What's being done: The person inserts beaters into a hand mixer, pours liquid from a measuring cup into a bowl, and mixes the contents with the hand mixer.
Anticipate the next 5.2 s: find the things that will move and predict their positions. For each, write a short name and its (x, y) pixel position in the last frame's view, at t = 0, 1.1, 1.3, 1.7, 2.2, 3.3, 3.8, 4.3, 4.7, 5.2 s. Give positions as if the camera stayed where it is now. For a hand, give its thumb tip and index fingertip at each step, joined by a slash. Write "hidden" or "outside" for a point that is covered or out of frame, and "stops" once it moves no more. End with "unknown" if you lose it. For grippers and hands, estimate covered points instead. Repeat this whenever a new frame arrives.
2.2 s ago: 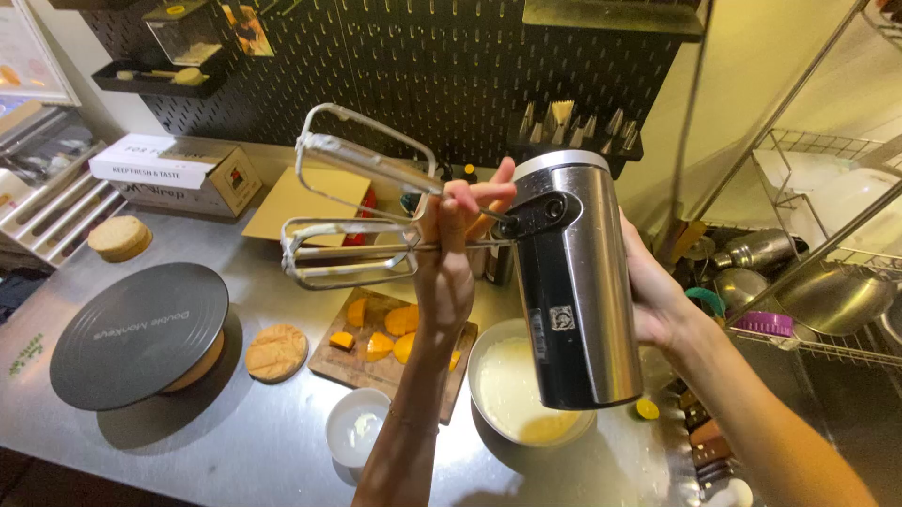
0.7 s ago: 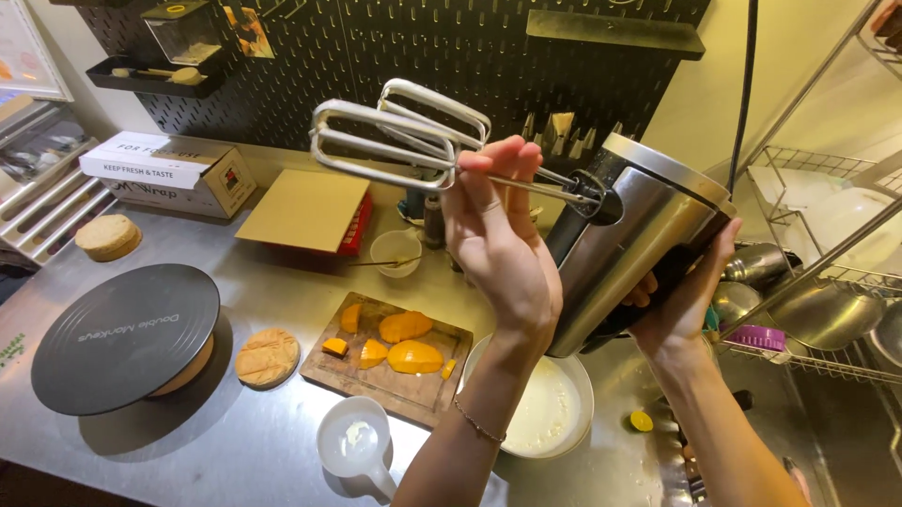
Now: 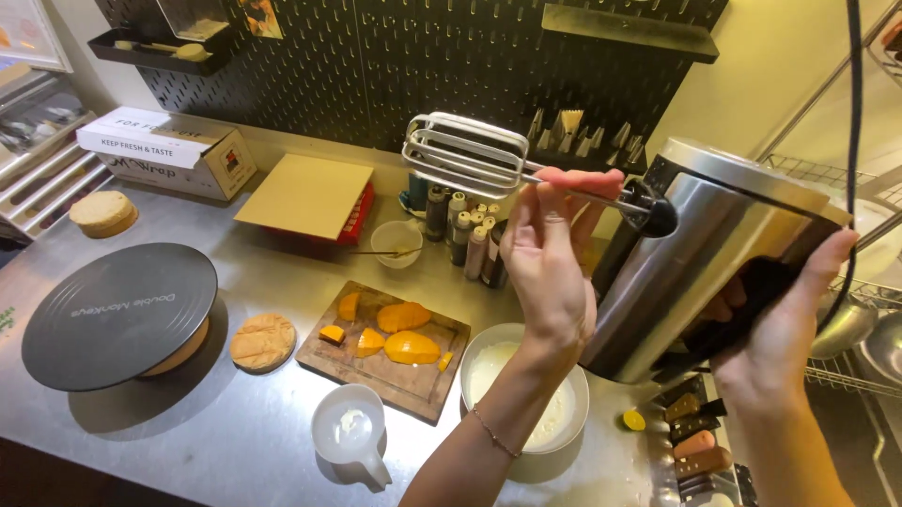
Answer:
black and silver hand mixer: (712, 268) (681, 281) (647, 288) (591, 288) (549, 319) (552, 328) (550, 349) (577, 350) (572, 344) (584, 344)
metal wire beaters: (486, 159) (572, 289) (556, 304) (531, 322) (508, 344) (506, 340) (507, 367) (528, 369) (521, 356) (532, 347)
translucent plastic measuring cup: (350, 425) (396, 301) (399, 309) (482, 297) (450, 317) (461, 269) stops
metal mixing bowl of cream: (524, 392) (524, 392) (524, 392) (524, 392) (524, 392) (524, 392) (503, 329) (514, 356) (525, 364) (545, 364)
left hand: (544, 186)/(577, 180) (432, 336)/(426, 338) (429, 343)/(428, 341) (456, 347)/(448, 342) (437, 355)/(435, 358) (469, 341)/(462, 341) (493, 409)/(478, 386) (524, 436)/(495, 428) (497, 407)/(480, 397) (516, 406)/(503, 414)
right hand: (850, 251)/(752, 279) (699, 247)/(728, 251) (645, 252)/(681, 244) (570, 248)/(595, 251) (535, 294)/(552, 281) (528, 309)/(559, 293) (521, 328)/(555, 311) (551, 324)/(588, 307) (552, 315)/(595, 303) (567, 311)/(611, 305)

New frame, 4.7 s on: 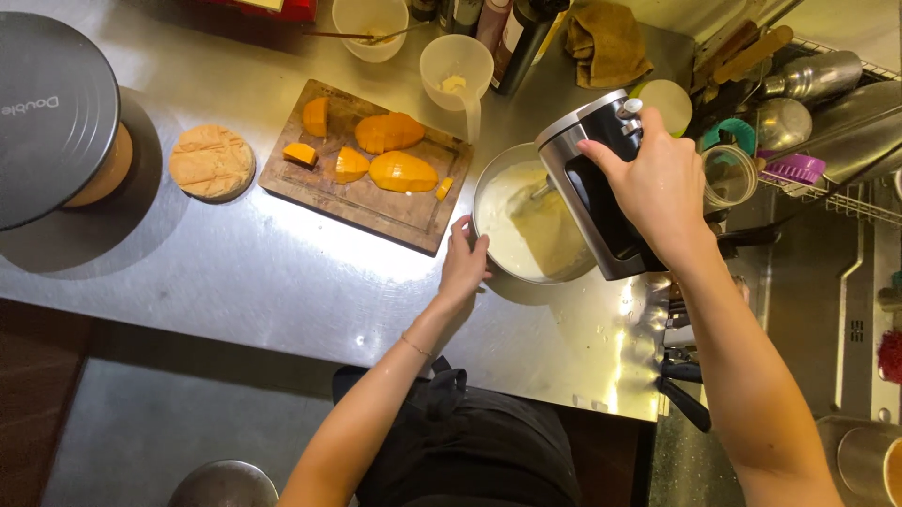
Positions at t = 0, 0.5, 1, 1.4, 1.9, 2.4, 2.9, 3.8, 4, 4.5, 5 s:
black and silver hand mixer: (599, 186) (612, 183) (609, 164) (594, 192) (590, 184) (599, 211) (586, 171) (592, 170) (598, 168) (592, 167) (585, 154)
metal wire beaters: (530, 197) (543, 184) (545, 167) (526, 207) (524, 193) (531, 216) (525, 179) (527, 176) (524, 179) (522, 173) (517, 164)
metal mixing bowl of cream: (538, 213) (556, 205) (560, 199) (556, 198) (552, 197) (552, 188) (555, 196) (547, 189) (547, 189) (547, 189) (539, 176)
left hand: (486, 239)/(466, 225) (506, 235)/(490, 241) (503, 227)/(494, 193) (503, 229)/(489, 196) (512, 249)/(489, 226) (497, 221)/(483, 188) (522, 253)/(492, 225) (481, 220)/(468, 210) (477, 232)/(469, 221) (478, 241)/(471, 230) (514, 233)/(478, 221)
right hand: (581, 146)/(641, 129) (599, 139)/(659, 131) (591, 120)/(642, 111) (570, 163)/(615, 142) (565, 152)/(609, 129) (573, 183)/(615, 156) (560, 130)/(609, 110) (607, 94)/(621, 105) (622, 93)/(623, 113) (576, 109)/(608, 107) (561, 116)/(610, 93)

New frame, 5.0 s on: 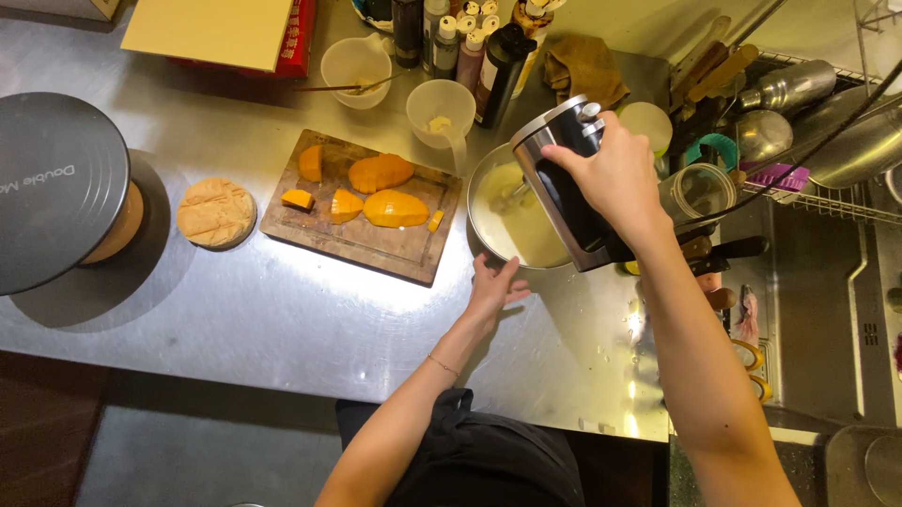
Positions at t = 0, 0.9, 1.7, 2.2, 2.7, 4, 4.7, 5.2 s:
black and silver hand mixer: (572, 183) (550, 181) (576, 190) (558, 169) (549, 172) (549, 187) (565, 214) (546, 189)
metal wire beaters: (509, 196) (499, 197) (516, 215) (504, 193) (498, 196) (490, 200) (506, 234) (485, 207)
metal mixing bowl of cream: (530, 206) (520, 210) (520, 210) (519, 212) (514, 213) (513, 219) (513, 214) (506, 217)
left hand: (513, 260)/(479, 249) (517, 272)/(484, 259) (493, 265)/(474, 255) (490, 258)/(457, 231) (479, 250)/(456, 240) (478, 264)/(451, 222) (458, 235)/(442, 217) (496, 274)/(469, 259)
right hand: (546, 150)/(592, 126) (516, 149)/(562, 130) (546, 154)/(592, 142) (531, 130)/(578, 121) (520, 142)/(573, 122) (522, 155)/(566, 130) (531, 188)/(575, 161) (518, 156)/(563, 133)

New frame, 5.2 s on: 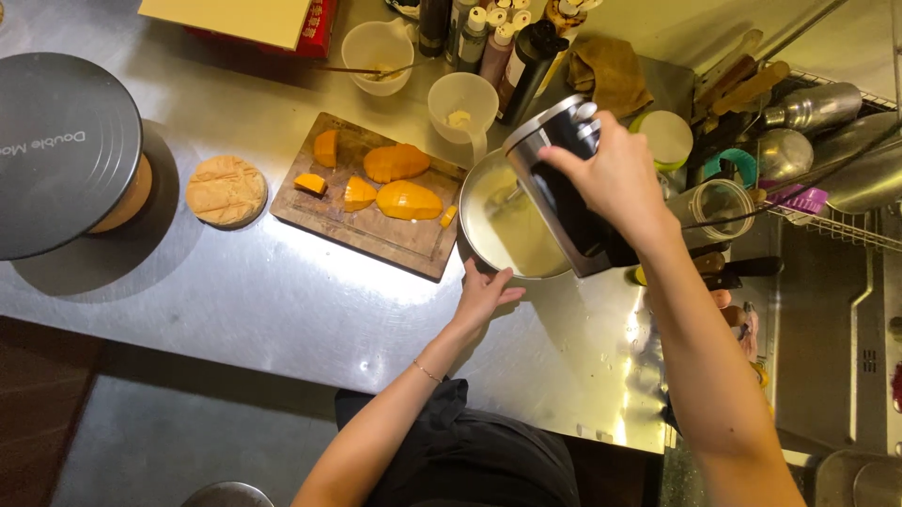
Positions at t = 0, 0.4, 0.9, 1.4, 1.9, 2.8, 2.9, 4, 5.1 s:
black and silver hand mixer: (568, 186) (596, 201) (588, 199) (580, 196) (572, 183) (573, 184) (574, 188) (569, 195) (572, 203)
metal wire beaters: (503, 200) (530, 224) (524, 224) (515, 221) (516, 206) (515, 195) (515, 200) (508, 215) (508, 214)
metal mixing bowl of cream: (526, 213) (531, 213) (530, 214) (524, 210) (527, 211) (527, 213) (527, 216) (521, 229) (524, 231)
left hand: (507, 269)/(479, 251) (501, 268)/(471, 244) (474, 242)/(457, 233) (507, 267)/(470, 241) (478, 242)/(465, 213) (512, 284)/(512, 281) (510, 281)/(510, 280) (474, 271)/(451, 244) (484, 275)/(468, 256)
right hand: (542, 150)/(590, 130) (567, 169)/(616, 144) (556, 164)/(605, 146) (549, 165)/(598, 143) (540, 151)/(591, 126) (549, 146)/(604, 136) (547, 147)/(603, 136) (545, 156)/(595, 140) (551, 165)/(601, 145)

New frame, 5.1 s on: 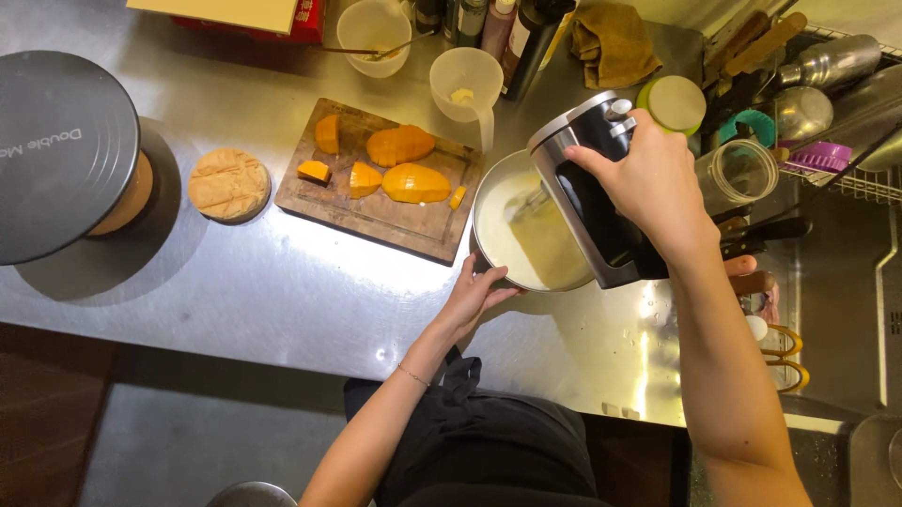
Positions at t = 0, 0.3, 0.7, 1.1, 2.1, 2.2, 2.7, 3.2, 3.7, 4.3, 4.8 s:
black and silver hand mixer: (593, 190) (591, 216) (617, 203) (581, 210) (597, 218) (601, 203) (599, 223) (589, 191) (584, 191) (579, 193) (575, 193)
metal wire beaters: (527, 206) (520, 226) (548, 222) (513, 223) (531, 238) (536, 227) (537, 240) (526, 217) (519, 212) (515, 210) (512, 208)
left hand: (501, 268)/(483, 249) (500, 268)/(485, 250) (499, 268)/(481, 249) (498, 267)/(484, 249) (498, 267)/(487, 248) (498, 267)/(486, 248) (495, 265)/(480, 248) (512, 272)/(471, 243) (488, 252)/(471, 239) (479, 227)/(457, 199) (491, 266)/(468, 231)
right hand: (570, 152)/(621, 127) (563, 184)/(617, 159) (587, 165)/(644, 145) (548, 178)/(601, 153) (564, 185)/(618, 163) (568, 168)/(626, 144) (563, 190)/(617, 166) (560, 160)/(614, 139) (552, 160)/(607, 133) (547, 163)/(602, 134) (541, 166)/(596, 135)

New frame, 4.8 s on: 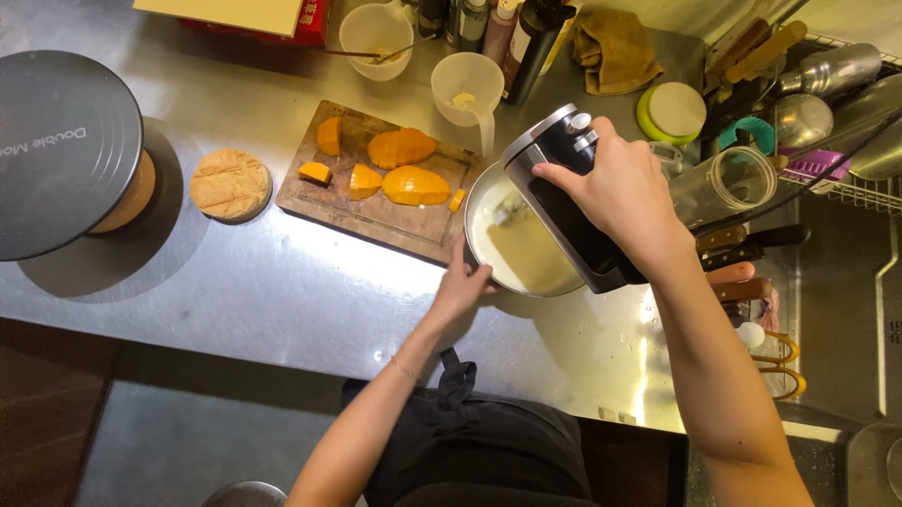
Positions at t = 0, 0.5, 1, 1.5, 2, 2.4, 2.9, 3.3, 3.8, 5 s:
black and silver hand mixer: (571, 197) (581, 197) (564, 195) (586, 210) (579, 201) (580, 203) (589, 191) (596, 193) (575, 180) (570, 190)
metal wire beaters: (509, 210) (514, 209) (501, 204) (518, 229) (507, 216) (513, 224) (526, 223) (530, 217) (514, 202) (508, 212)
left hand: (489, 269)/(467, 233) (469, 240)/(461, 226) (488, 253)/(472, 222) (472, 234)/(459, 218) (480, 253)/(462, 224) (500, 278)/(466, 238) (470, 252)/(450, 233) (502, 274)/(466, 241) (507, 276)/(475, 255) (473, 217)/(466, 209)
right hand: (538, 170)/(593, 140) (549, 166)/(602, 138) (529, 172)/(583, 141) (552, 181)/(608, 154) (547, 168)/(597, 144) (547, 172)/(599, 147) (556, 154)/(608, 139) (566, 156)/(611, 145) (545, 141)/(595, 136) (535, 160)/(591, 131)

